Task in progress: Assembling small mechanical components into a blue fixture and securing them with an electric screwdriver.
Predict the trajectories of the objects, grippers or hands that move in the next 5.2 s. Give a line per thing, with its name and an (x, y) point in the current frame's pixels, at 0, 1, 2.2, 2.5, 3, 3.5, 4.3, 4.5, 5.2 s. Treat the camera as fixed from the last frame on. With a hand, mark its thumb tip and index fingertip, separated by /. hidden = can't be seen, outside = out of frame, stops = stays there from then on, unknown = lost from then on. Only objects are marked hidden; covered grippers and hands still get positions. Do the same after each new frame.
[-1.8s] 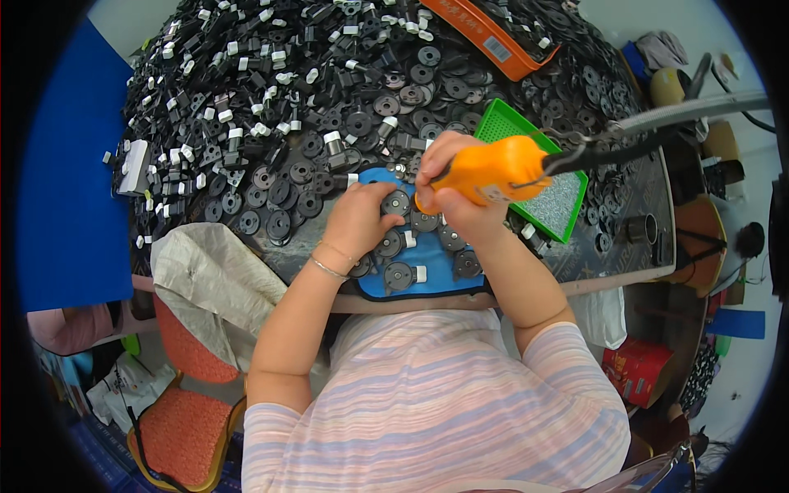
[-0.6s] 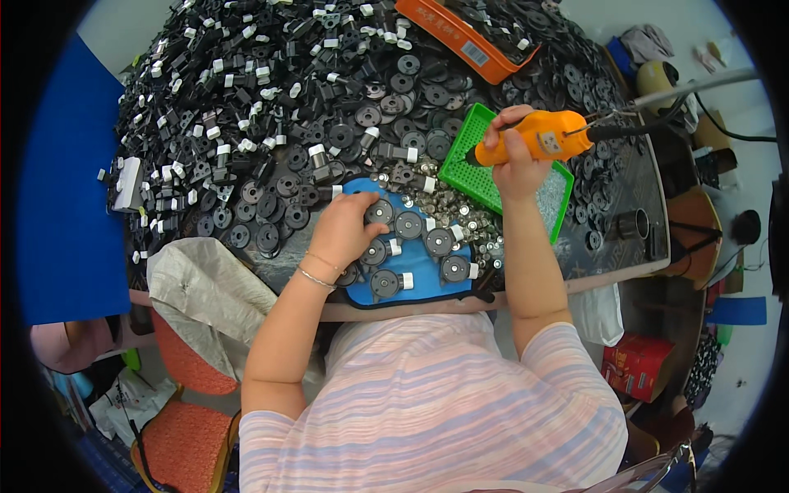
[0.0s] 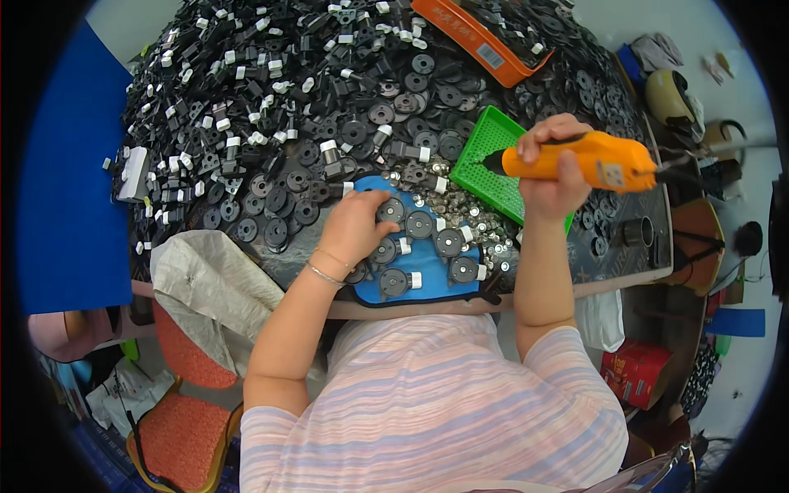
orange electric screwdriver: (579, 161) (440, 170) (547, 138) (571, 149) (479, 231) (474, 228) (515, 241) (504, 243) (500, 233)
right hand: (565, 158)/(555, 131) (396, 210)/(391, 181) (519, 129)/(521, 117) (551, 137)/(552, 123) (427, 266)/(415, 229) (420, 263)/(409, 228) (499, 275)/(467, 229) (484, 274)/(455, 231) (469, 265)/(444, 225)

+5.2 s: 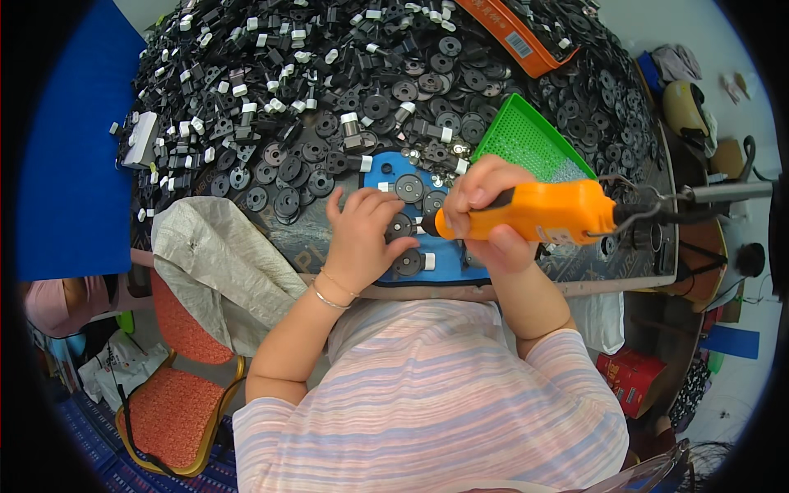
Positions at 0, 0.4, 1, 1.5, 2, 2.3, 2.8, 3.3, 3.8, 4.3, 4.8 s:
orange electric screwdriver: (530, 213) (499, 201) (570, 207) (599, 156) (589, 146) (598, 146) (593, 202) (568, 209) (513, 202) (497, 192) (479, 192)
left hand: (410, 241)/(401, 212) (400, 243)/(393, 211) (400, 246)/(395, 214) (384, 250)/(390, 213) unknown
right hand: (498, 243)/(473, 201) (448, 225)/(439, 194) (540, 245)/(511, 198) (572, 138)/(581, 131) (568, 133)/(568, 123) (573, 131)/(582, 122) (603, 218)/(573, 177) (575, 235)/(541, 191) (461, 227)/(449, 188) (447, 215)/(436, 182) (421, 231)/(412, 198)

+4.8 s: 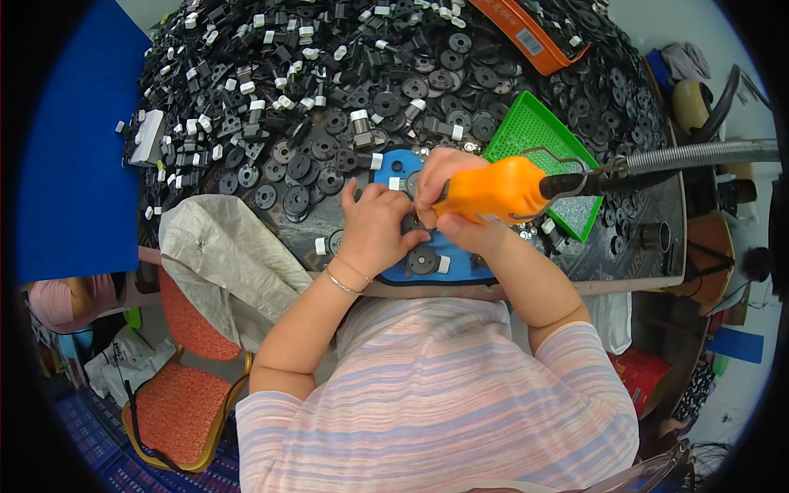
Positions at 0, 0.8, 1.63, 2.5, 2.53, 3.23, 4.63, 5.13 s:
orange electric screwdriver: (491, 192) (610, 155) (622, 180) (496, 218) (494, 218) (625, 174) (556, 257) (541, 260)
black round assembly with white connector: (413, 224) (419, 223) (425, 222) (408, 227) (406, 227) (428, 220) (434, 218) (434, 218)
left hand: (421, 236)/(410, 211) (420, 239)/(412, 211) (417, 241)/(415, 206) (410, 234)/(419, 213) (411, 233)/(419, 213) (410, 240)/(412, 205) (428, 273)/(423, 240) (429, 272)/(424, 243)
right hand: (432, 231)/(423, 198) (580, 135)/(590, 130) (623, 188)/(599, 157) (438, 260)/(430, 231) (441, 263)/(431, 233) (612, 160)/(614, 149) (517, 293)/(497, 252) (491, 306)/(473, 265)

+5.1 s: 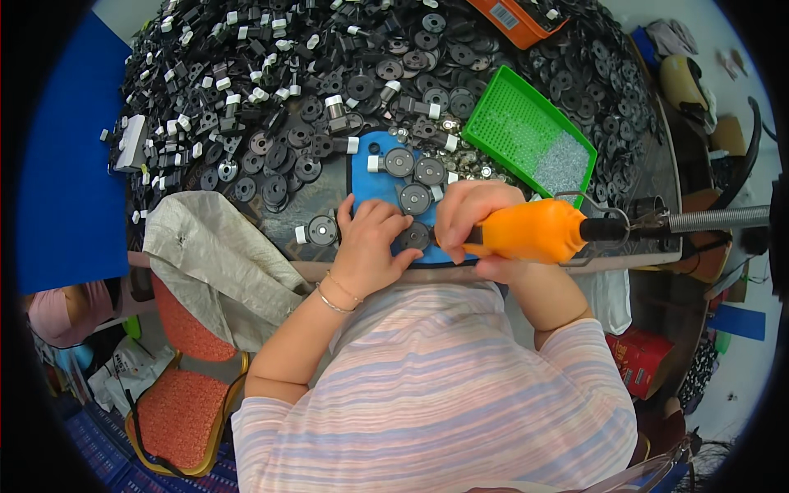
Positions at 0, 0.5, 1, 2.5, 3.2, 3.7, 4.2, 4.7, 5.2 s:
orange electric screwdriver: (525, 232) (616, 140) (597, 125) (520, 232) (607, 138) (601, 127) (600, 123) (604, 123) (544, 239)
right hand: (473, 284)/(452, 241) (596, 124)/(601, 112) (571, 109)/(578, 99) (459, 282)/(439, 236) (583, 121)/(588, 111) (576, 109)/(582, 100) (575, 106)/(582, 97) (582, 105)/(588, 95) (509, 287)/(482, 244)

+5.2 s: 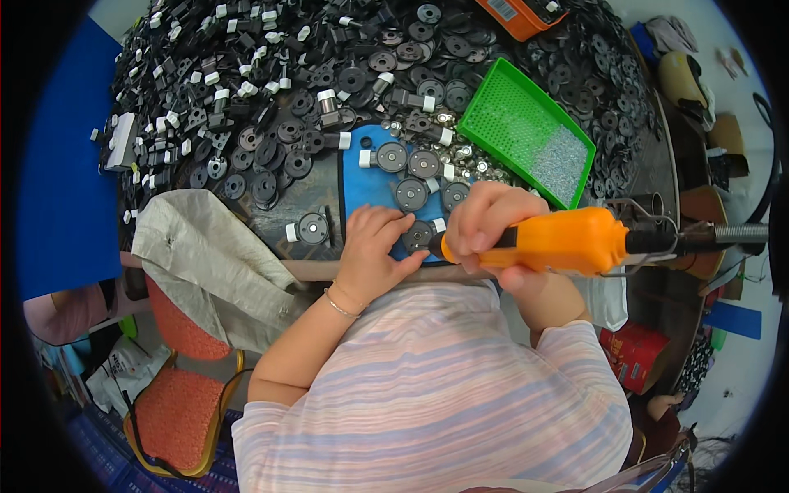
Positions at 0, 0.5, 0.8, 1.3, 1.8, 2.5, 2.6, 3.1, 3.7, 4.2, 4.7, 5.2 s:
orange electric screwdriver: (542, 242) (516, 251) (616, 219) (604, 136) (600, 126) (607, 126) (627, 145) (537, 185) (522, 204) (475, 194) (451, 203) (557, 172)
black round assembly with white connector: (312, 228) (312, 228) (312, 228) (312, 228) (312, 228) (312, 228) (312, 228) (318, 228) (355, 220) (374, 222) stops
left hand: (419, 253)/(410, 221) (414, 256)/(409, 222) (426, 254)/(416, 219) (415, 256)/(406, 222) (414, 255)/(406, 221) (421, 264)/(407, 217) (415, 269)/(394, 217) (335, 249)/(314, 208) (370, 239)/(346, 186) (386, 241)/(369, 200) (383, 240)/(370, 206) (382, 238)/(365, 205)
right hand: (505, 292)/(477, 246) (465, 304)/(444, 261) (627, 272)/(616, 218) (576, 120)/(584, 108) (574, 110)/(578, 99) (595, 114)/(589, 98) (627, 141)/(617, 112) (535, 215)/(497, 167) (509, 239)/(473, 185) (419, 238)/(405, 191) (400, 266)/(382, 225) (521, 213)/(486, 160)

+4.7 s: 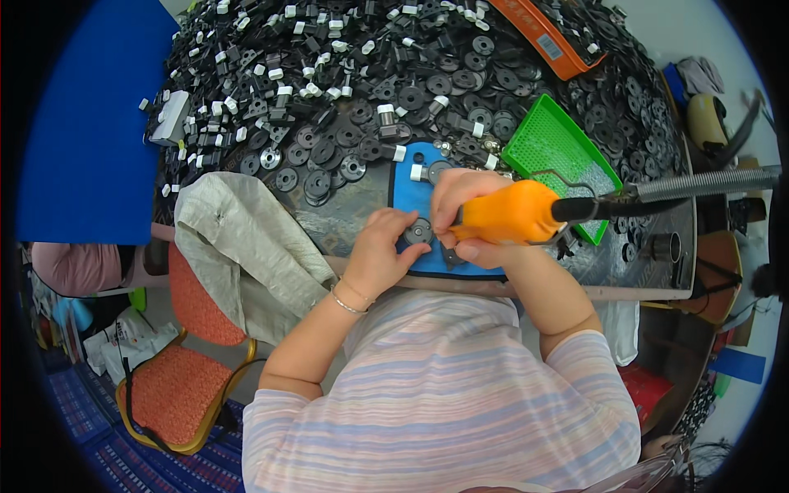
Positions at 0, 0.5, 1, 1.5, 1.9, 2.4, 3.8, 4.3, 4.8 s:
orange electric screwdriver: (503, 214) (591, 196) (627, 157) (622, 153) (613, 202) (506, 226) (627, 154) (577, 229) (546, 238)
right hand: (454, 264)/(440, 227) (561, 226)/(536, 181) (607, 141)/(613, 133) (601, 136)/(609, 132) (615, 219)/(593, 180) (443, 266)/(436, 226) (609, 140)/(614, 132) (561, 259)/(534, 216) (503, 273)/(484, 231)

